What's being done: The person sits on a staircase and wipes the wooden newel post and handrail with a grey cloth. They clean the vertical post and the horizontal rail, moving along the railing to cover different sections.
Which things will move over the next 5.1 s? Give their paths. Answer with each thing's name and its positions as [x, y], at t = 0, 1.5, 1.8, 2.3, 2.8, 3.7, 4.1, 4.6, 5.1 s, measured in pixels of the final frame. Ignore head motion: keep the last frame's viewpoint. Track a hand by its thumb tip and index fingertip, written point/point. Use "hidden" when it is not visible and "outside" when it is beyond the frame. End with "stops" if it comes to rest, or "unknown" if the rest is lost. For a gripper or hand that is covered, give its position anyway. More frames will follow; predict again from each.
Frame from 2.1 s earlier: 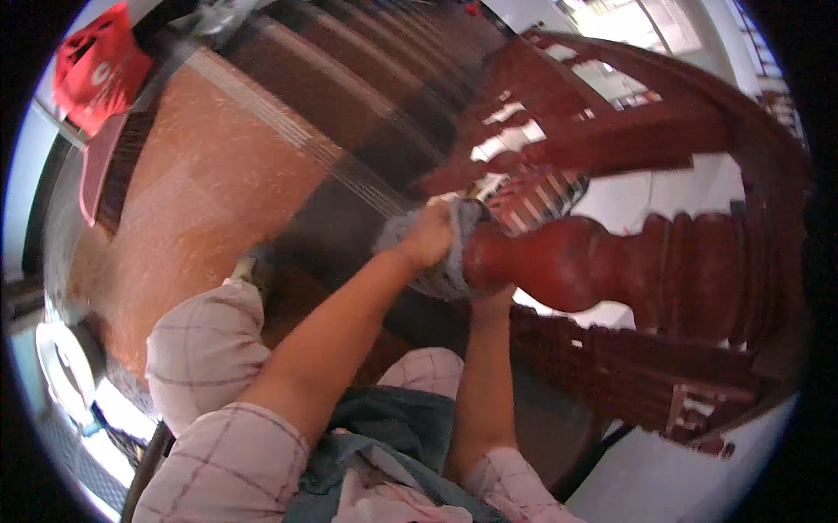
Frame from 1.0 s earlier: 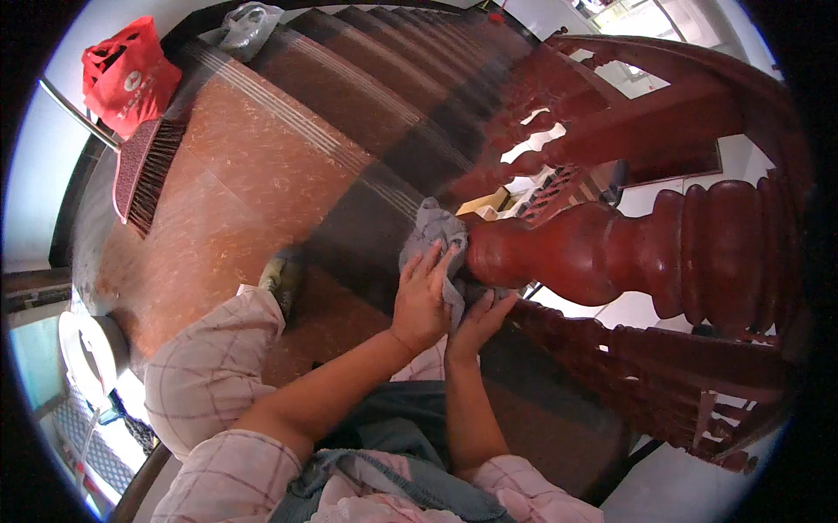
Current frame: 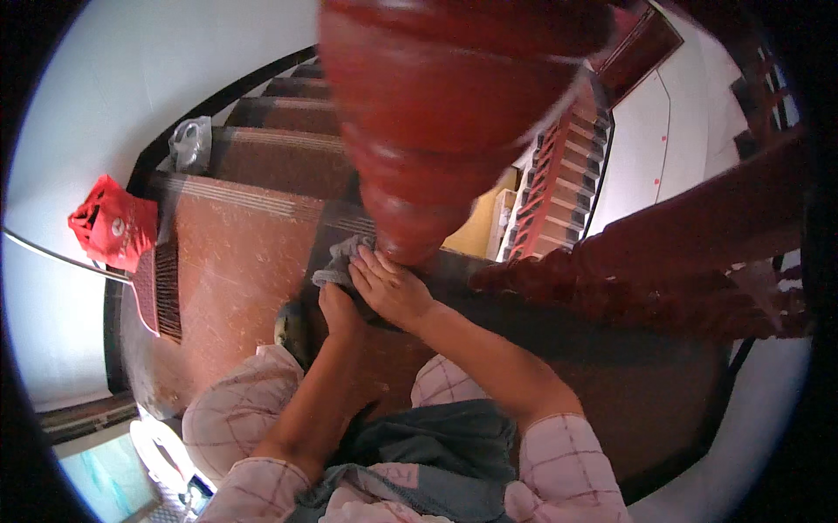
grey cleaning cloth: [343, 261] [397, 294] [420, 267] [510, 290] [490, 274] [506, 335] [481, 294] [498, 292] [470, 291]
left hand: [335, 275]/[347, 264] [359, 284]/[362, 281] [387, 285]/[391, 289] [465, 253]/[478, 254] [456, 264]/[463, 261] [470, 338]/[474, 337] [446, 292]/[449, 290] [463, 303]/[469, 301] [446, 295]/[449, 294]
right hand: [366, 286]/[357, 265] [438, 247]/[447, 224] [424, 293]/[427, 277] [554, 296]/[579, 265] [504, 267]/[522, 227] [529, 337]/[546, 321] [500, 277]/[519, 246] [523, 271]/[529, 252] [490, 265]/[517, 254]

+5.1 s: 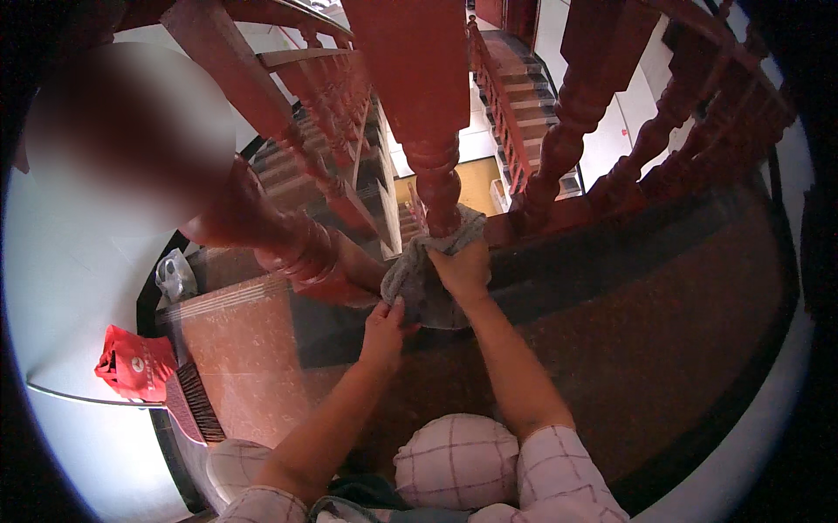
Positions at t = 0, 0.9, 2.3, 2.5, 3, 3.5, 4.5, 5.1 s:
grey cleaning cloth: [424, 281] [458, 291] [408, 320] [348, 295] [379, 310] [351, 288] [326, 320] [307, 322]
left hand: [400, 297]/[408, 295] [441, 225]/[438, 213] [362, 319]/[364, 314] [328, 311]/[324, 299] [370, 338]/[365, 332] [334, 336]/[333, 324] [273, 320]/[270, 315] [259, 318]/[255, 314]
right hand: [428, 245]/[455, 219] [493, 300]/[498, 283] [434, 298]/[426, 296] [356, 252]/[360, 257] [389, 301]/[398, 304] [350, 247]/[353, 246] [354, 288]/[359, 263] [332, 313]/[337, 301]

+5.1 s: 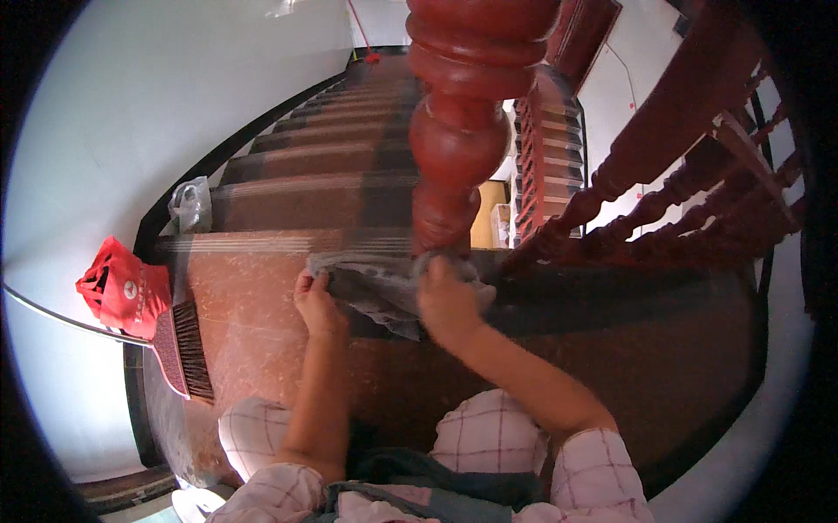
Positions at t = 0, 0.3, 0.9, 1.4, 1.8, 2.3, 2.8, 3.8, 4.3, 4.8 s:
grey cleaning cloth: [388, 288] [364, 274] [491, 259] [456, 238] [453, 228] [460, 248] [474, 159] [472, 166] [483, 264] [443, 192]
left hand: [325, 272]/[322, 267] [295, 268]/[290, 263] [452, 250]/[416, 218] [457, 241]/[432, 175] [464, 238]/[430, 179] [443, 233]/[423, 190] [514, 121]/[473, 51] [450, 141]/[446, 116] [461, 286]/[464, 243] [423, 223]/[431, 215]
right hand: [422, 285]/[429, 274] [409, 271]/[414, 264] [556, 227]/[558, 194] [491, 221]/[496, 189] [472, 238]/[491, 189] [490, 234]/[493, 212] [523, 115]/[530, 73] [514, 146]/[525, 107] [550, 247]/[552, 223] [454, 133]/[489, 75]

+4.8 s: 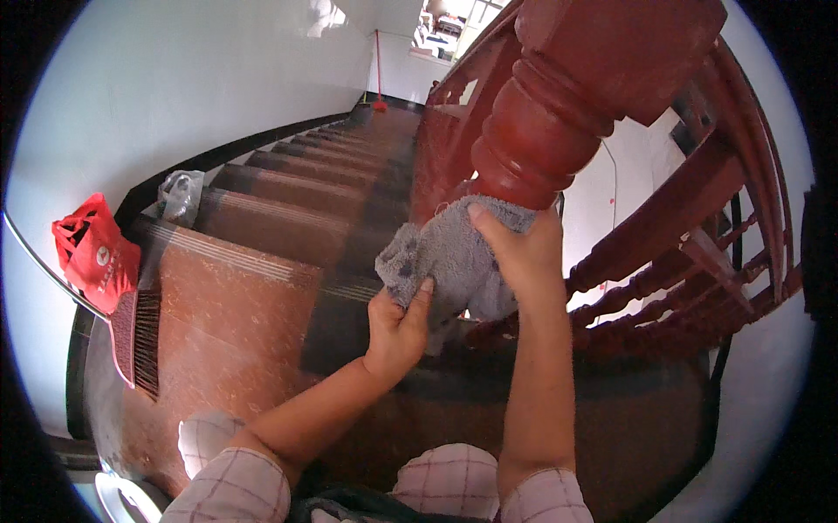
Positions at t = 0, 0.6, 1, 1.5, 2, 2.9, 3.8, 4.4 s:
grey cleaning cloth: [452, 261] [482, 258] [466, 243] [435, 425] [407, 358] [383, 386] [399, 375] [401, 343]
left hand: [428, 284]/[434, 278] [484, 218]/[475, 176] [456, 298]/[490, 262] [425, 409]/[417, 413] [382, 346]/[382, 338] [369, 370]/[362, 369] [352, 331]/[351, 321] [382, 356]/[375, 341]
right hand: [474, 215]/[511, 173] [515, 229]/[524, 200] [485, 265]/[521, 223] [460, 406]/[463, 402] [451, 345]/[457, 334] [410, 382]/[418, 372] [445, 370]/[441, 359] [420, 315]/[425, 291]

